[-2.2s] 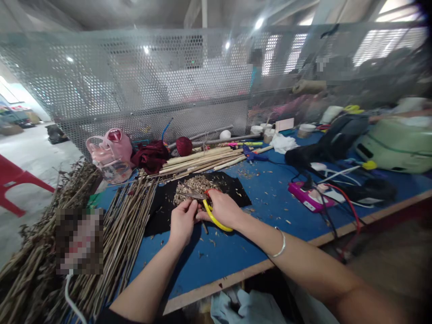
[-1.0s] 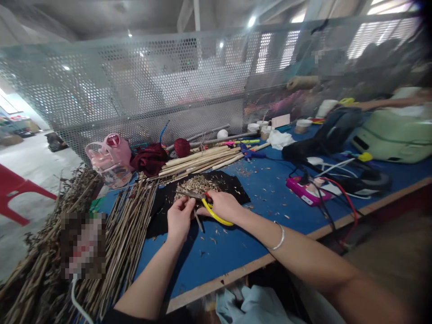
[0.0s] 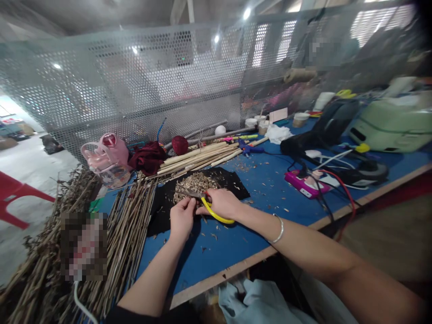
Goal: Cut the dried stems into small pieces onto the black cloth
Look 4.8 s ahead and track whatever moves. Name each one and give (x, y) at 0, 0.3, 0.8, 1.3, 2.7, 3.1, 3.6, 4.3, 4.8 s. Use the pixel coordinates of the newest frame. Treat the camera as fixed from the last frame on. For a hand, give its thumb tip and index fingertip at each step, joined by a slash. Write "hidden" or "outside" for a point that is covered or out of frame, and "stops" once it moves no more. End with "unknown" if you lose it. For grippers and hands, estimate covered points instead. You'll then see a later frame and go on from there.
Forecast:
scissors with red and yellow handles: (204, 201) (204, 201) (206, 198) (205, 197) (206, 168) (205, 179) (200, 186) stops
short dried stem: (196, 206) (202, 213) (200, 212) (198, 203) hidden (190, 182) (192, 190) stops
right hand: (196, 212)/(210, 200) (198, 212)/(210, 201) (201, 209)/(213, 205) (199, 217)/(208, 196) (203, 176)/(211, 174) (200, 189)/(204, 180) (195, 205)/(202, 183) (192, 204)/(203, 189) (193, 200)/(204, 189)

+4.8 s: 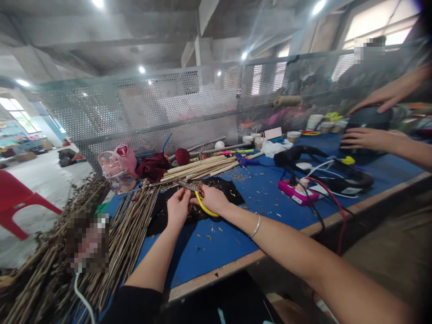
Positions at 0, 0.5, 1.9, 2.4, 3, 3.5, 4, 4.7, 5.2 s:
left hand: (191, 191)/(191, 187) (195, 195)/(194, 191) (190, 194)/(192, 192) (189, 192)/(191, 189) (190, 191)/(190, 191) (188, 191)/(192, 194) (187, 191)/(190, 194) (190, 189)/(193, 190) (192, 197)/(196, 198)
right hand: (190, 202)/(202, 194) (190, 206)/(200, 192) (190, 206)/(201, 194) (192, 202)/(203, 196) (193, 210)/(200, 192) (191, 210)/(201, 196) (191, 207)/(202, 202) (195, 202)/(203, 194) (201, 207)/(208, 199)

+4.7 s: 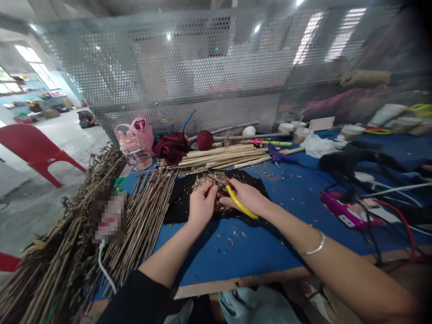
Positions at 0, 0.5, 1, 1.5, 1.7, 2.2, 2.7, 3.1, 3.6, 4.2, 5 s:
scissors with red and yellow handles: (228, 187) (229, 194) (232, 194) (229, 196) (229, 196) (227, 200) (226, 200) (226, 200) (227, 197) (227, 201) (227, 197)
short dried stem: (217, 188) (216, 194) (218, 195) (221, 201) (222, 200) (223, 202) (219, 202) (219, 202) (218, 201) (219, 201) (213, 199)
left hand: (216, 187)/(218, 187) (218, 196)/(221, 198) (222, 195)/(220, 195) (225, 198)/(218, 197) (225, 197)/(218, 196) (225, 199)/(219, 198) (222, 197)/(213, 198) (221, 196)/(213, 197) (220, 195)/(219, 196) (221, 197)/(221, 197) (214, 192)/(214, 196)
right hand: (219, 201)/(227, 192) (224, 206)/(232, 197) (225, 205)/(233, 198) (221, 216)/(230, 193) (221, 218)/(230, 194) (217, 215)/(230, 200) (218, 209)/(231, 204) (219, 208)/(232, 205) (220, 216)/(228, 196) (219, 213)/(231, 202) (221, 203)/(233, 203)

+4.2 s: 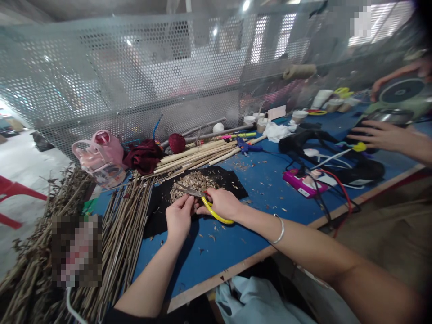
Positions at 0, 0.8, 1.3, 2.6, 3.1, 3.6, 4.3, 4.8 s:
scissors with red and yellow handles: (204, 199) (204, 195) (196, 199) (188, 201) (190, 202) (189, 203) (191, 202) (195, 204)
short dried stem: (194, 201) (189, 200) (189, 201) (176, 200) (178, 199) (178, 199) (182, 199) (184, 198)
left hand: (195, 196)/(197, 197) (188, 193)/(190, 197) (196, 195)/(198, 199) (184, 191)/(185, 201) (185, 192)/(187, 203) (186, 193)/(188, 203) (189, 193)/(190, 204) (190, 194)/(195, 198)
right hand: (197, 213)/(208, 199) (198, 203)/(211, 199) (200, 205)/(204, 196) (238, 188)/(238, 187) (226, 179)/(223, 179) (219, 184)/(216, 183) (214, 180)/(212, 179) (215, 219)/(204, 219)

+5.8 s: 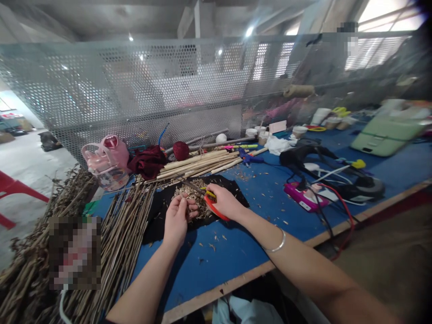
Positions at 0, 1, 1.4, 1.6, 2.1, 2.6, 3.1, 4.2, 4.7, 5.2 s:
scissors with red and yellow handles: (206, 194) (200, 201) (200, 203) stops
short dried stem: (184, 197) (191, 204) stops
left hand: (187, 197)/(188, 196) (193, 200)/(196, 201) (192, 201)/(197, 202) (191, 200)/(195, 205) (192, 200)/(194, 203) (193, 201)/(194, 201) (195, 202)/(197, 206) (195, 204)/(197, 204) (193, 204)/(195, 208) (194, 205)/(196, 210)
right hand: (207, 201)/(207, 197) (196, 220)/(202, 198) (194, 221)/(204, 202) (195, 221)/(205, 203) (196, 213)/(207, 204) (197, 217)/(205, 201) (195, 219)/(204, 201) (194, 222)/(204, 204) (195, 217)/(207, 205) (195, 218)/(206, 202)

